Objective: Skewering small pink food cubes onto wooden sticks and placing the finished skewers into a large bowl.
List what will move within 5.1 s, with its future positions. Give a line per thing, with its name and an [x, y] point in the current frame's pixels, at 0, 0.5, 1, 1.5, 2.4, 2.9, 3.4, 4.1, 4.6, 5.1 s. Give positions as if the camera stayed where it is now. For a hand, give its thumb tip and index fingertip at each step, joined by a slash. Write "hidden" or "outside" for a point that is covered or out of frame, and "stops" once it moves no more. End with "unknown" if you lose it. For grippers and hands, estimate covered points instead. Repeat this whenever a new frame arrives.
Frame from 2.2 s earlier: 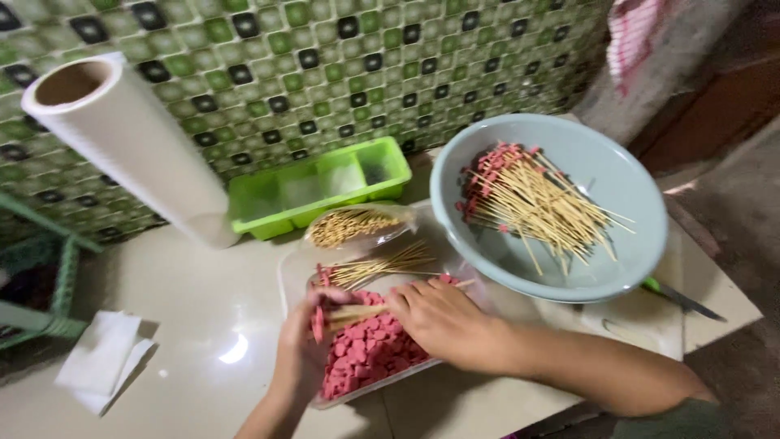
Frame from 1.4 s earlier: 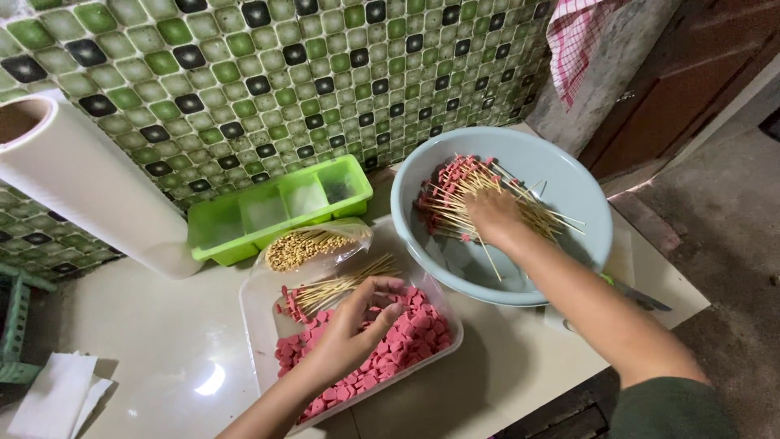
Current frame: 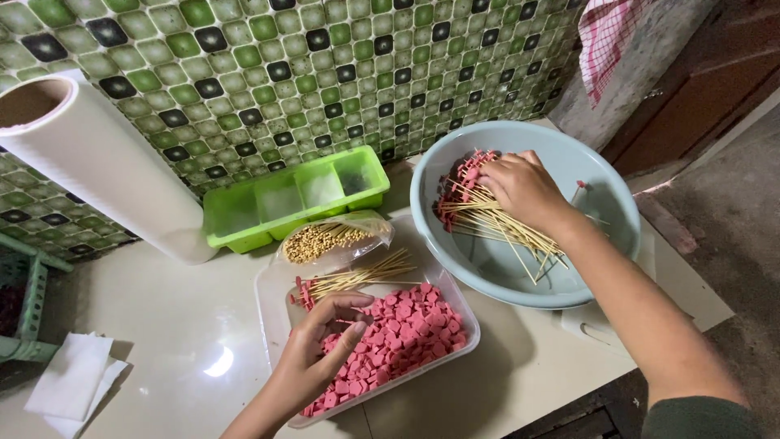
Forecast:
large bundle of pink-tipped skewers: [494, 212] [497, 205] [500, 201] [495, 210] [503, 210] [492, 211] [494, 202] [506, 200] [533, 200] [507, 182]
left hand: [366, 328]/[373, 302] [357, 331]/[362, 303] [365, 335]/[369, 303] [361, 348]/[367, 319] [313, 363]/[319, 329] [310, 378]/[308, 331] [315, 400]/[291, 321] [298, 406]/[270, 331] [289, 397]/[263, 330] [285, 395]/[260, 329]
right hand: [485, 179]/[479, 179] [502, 260]/[492, 183] [525, 227]/[526, 224] [555, 208]/[566, 214] [511, 191]/[546, 190] [488, 247]/[511, 175] [500, 238]/[527, 172] [533, 236]/[531, 200] [557, 196]/[543, 175] [548, 198]/[521, 169]

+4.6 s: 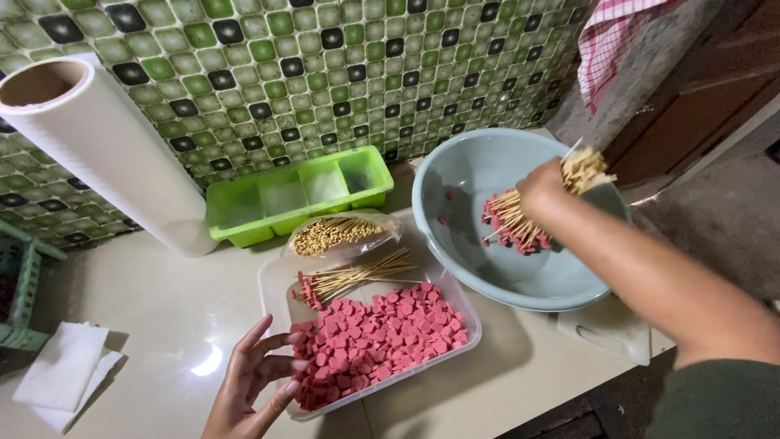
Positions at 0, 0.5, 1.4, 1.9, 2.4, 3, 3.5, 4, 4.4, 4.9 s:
large bundle of pink-tipped skewers: [539, 204] [515, 185] [520, 211] stops
left hand: [297, 388]/[272, 322] [293, 386]/[269, 321] [310, 378]/[302, 324] [333, 371]/[336, 329] [369, 345]/[372, 308] [362, 347]/[365, 306] [364, 346]/[366, 306] [355, 338]/[353, 309] [320, 295]/[327, 275] [325, 280]/[327, 279]
right hand: [558, 203]/[545, 183] [549, 205]/[524, 176] [456, 223]/[452, 228] [455, 220]/[454, 220] [457, 204]/[456, 204] [457, 194]/[450, 189] [464, 169]/[466, 165] [420, 304]/[413, 307] [409, 338]/[403, 329] [376, 279]/[370, 268]

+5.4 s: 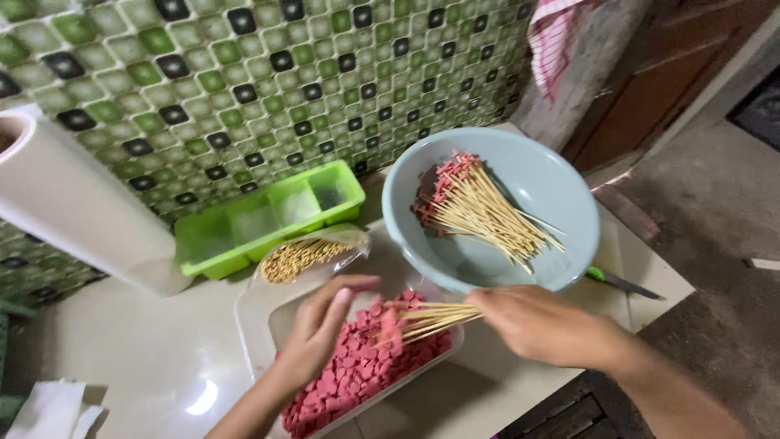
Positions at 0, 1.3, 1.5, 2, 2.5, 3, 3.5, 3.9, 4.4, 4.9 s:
large light blue bowl: [490, 212] [493, 224] [502, 231] [503, 235] stops
large bundle of pink-tipped skewers: [481, 210] [489, 216] [493, 222] [500, 231] [485, 224] [496, 223] [496, 232] [497, 239] [481, 232] [483, 234]
small bunch of pink-tipped skewers: [439, 317] [566, 204] [562, 201] [524, 204] [476, 220] hidden hidden hidden hidden hidden
left hand: [350, 288]/[373, 278] [513, 318]/[501, 307] [532, 328]/[513, 315] [489, 180]/[475, 180] [448, 164]/[441, 165] [446, 246]/[464, 198] [471, 235]/[486, 204] [502, 226]/[500, 194] [495, 226]/[502, 221] [503, 233]/[512, 226]
right hand: [482, 299]/[484, 320] [575, 224]/[579, 214] [574, 222]/[576, 219] [539, 227]/[540, 229] [490, 237]/[491, 240] [480, 236]/[483, 234] [494, 198]/[504, 192] [513, 227]/[500, 218] [527, 282]/[528, 262] [570, 275]/[562, 271]

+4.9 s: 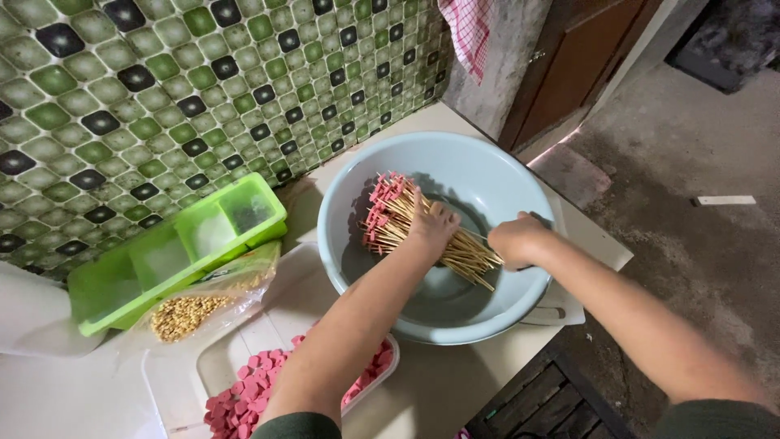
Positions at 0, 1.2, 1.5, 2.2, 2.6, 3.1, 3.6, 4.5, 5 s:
large bundle of pink-tipped skewers: [424, 232] [423, 231] [422, 234] [419, 234] [419, 234] [433, 236] [430, 236] [391, 264] [391, 264]
left hand: [445, 228]/[455, 217] [440, 238]/[459, 220] [443, 201]/[412, 160] [411, 164]/[381, 186] [408, 165]/[386, 191] [401, 235]/[419, 203] [406, 255]/[414, 206] [268, 416]/[273, 409] [263, 428]/[256, 405]
right hand: [516, 262]/[510, 257] [489, 264]/[480, 226] [470, 280]/[474, 253] [465, 262]/[469, 240] [464, 264]/[465, 241] [459, 268]/[454, 212] [469, 263]/[451, 217] [223, 294]/[230, 299] [187, 326]/[189, 325]

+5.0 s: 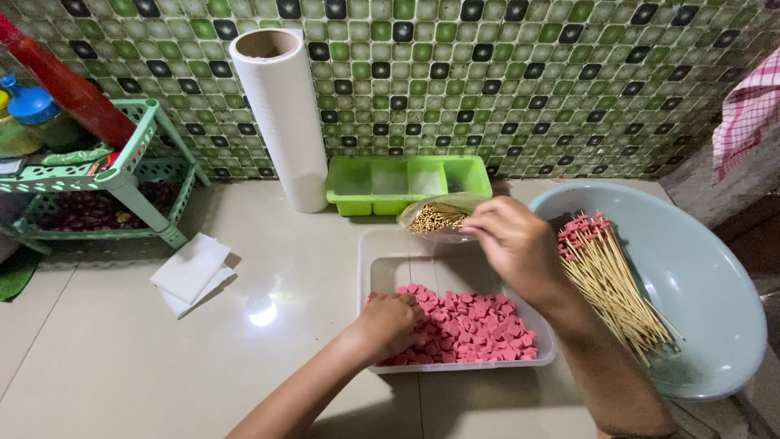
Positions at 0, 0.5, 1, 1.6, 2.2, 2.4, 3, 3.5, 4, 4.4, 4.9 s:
single wooden skewer: [481, 229] [529, 254] [512, 309] [518, 305] [512, 278] [489, 287] [481, 290] [482, 301] stops
small pink food cube: hidden hidden hidden hidden [419, 270] [416, 265] [421, 271] [424, 292] [431, 285] [431, 289] [415, 303]
left hand: [419, 338]/[417, 320] [430, 272]/[426, 241] [422, 319]/[432, 304] [412, 311]/[413, 315] [415, 278]/[431, 263] [407, 264]/[427, 255] [414, 273]/[431, 258] [415, 297]/[429, 278] [423, 298]/[437, 267] [420, 304]/[439, 276] [401, 317]/[408, 249]
right hand: [471, 228]/[471, 229] [648, 278]/[663, 276] [581, 325]/[585, 299] [567, 334]/[532, 300] [552, 313]/[525, 276] [535, 317]/[505, 282] [527, 327]/[492, 285] [526, 338]/[487, 295] [529, 333]/[493, 293] [524, 336]/[484, 293] [488, 295]/[481, 296]

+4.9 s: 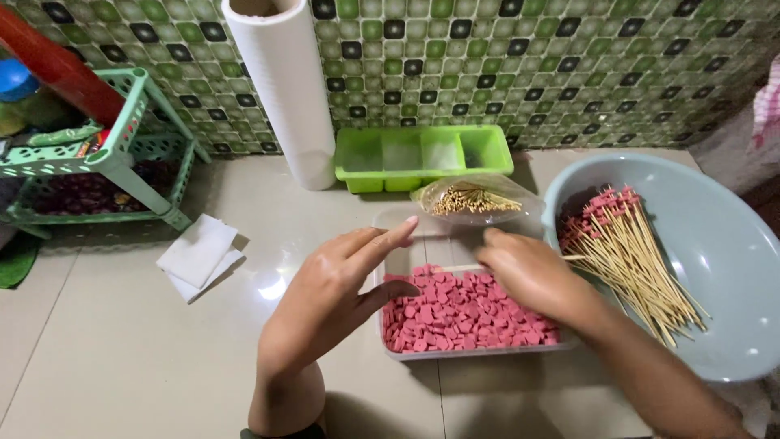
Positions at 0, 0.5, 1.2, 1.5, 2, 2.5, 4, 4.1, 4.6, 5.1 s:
single wooden skewer: [497, 265] [453, 239] [460, 245] stops
single wooden skewer: hidden hidden [518, 220] [563, 283] [538, 300] [562, 266] [515, 271] [516, 272] [517, 281] [516, 283]
small pink food cube: [422, 272] [392, 239] [399, 240] [403, 241] [411, 243] stops
left hand: [410, 292]/[416, 218] [404, 307]/[415, 240] [417, 283]/[432, 235] [440, 282]/[448, 262] [450, 285]/[448, 285] [421, 291]/[425, 241] [446, 277]/[452, 243] [446, 280]/[452, 250] [450, 292]/[458, 269] [450, 299]/[461, 268]
right hand: [498, 262]/[491, 263] [443, 245]/[444, 255] [556, 240]/[545, 220] [694, 298]/[691, 295] [588, 328]/[558, 285] [633, 307]/[595, 264] [588, 306]/[548, 259] [589, 309]/[545, 260] [595, 312]/[542, 271] [572, 310]/[532, 268]

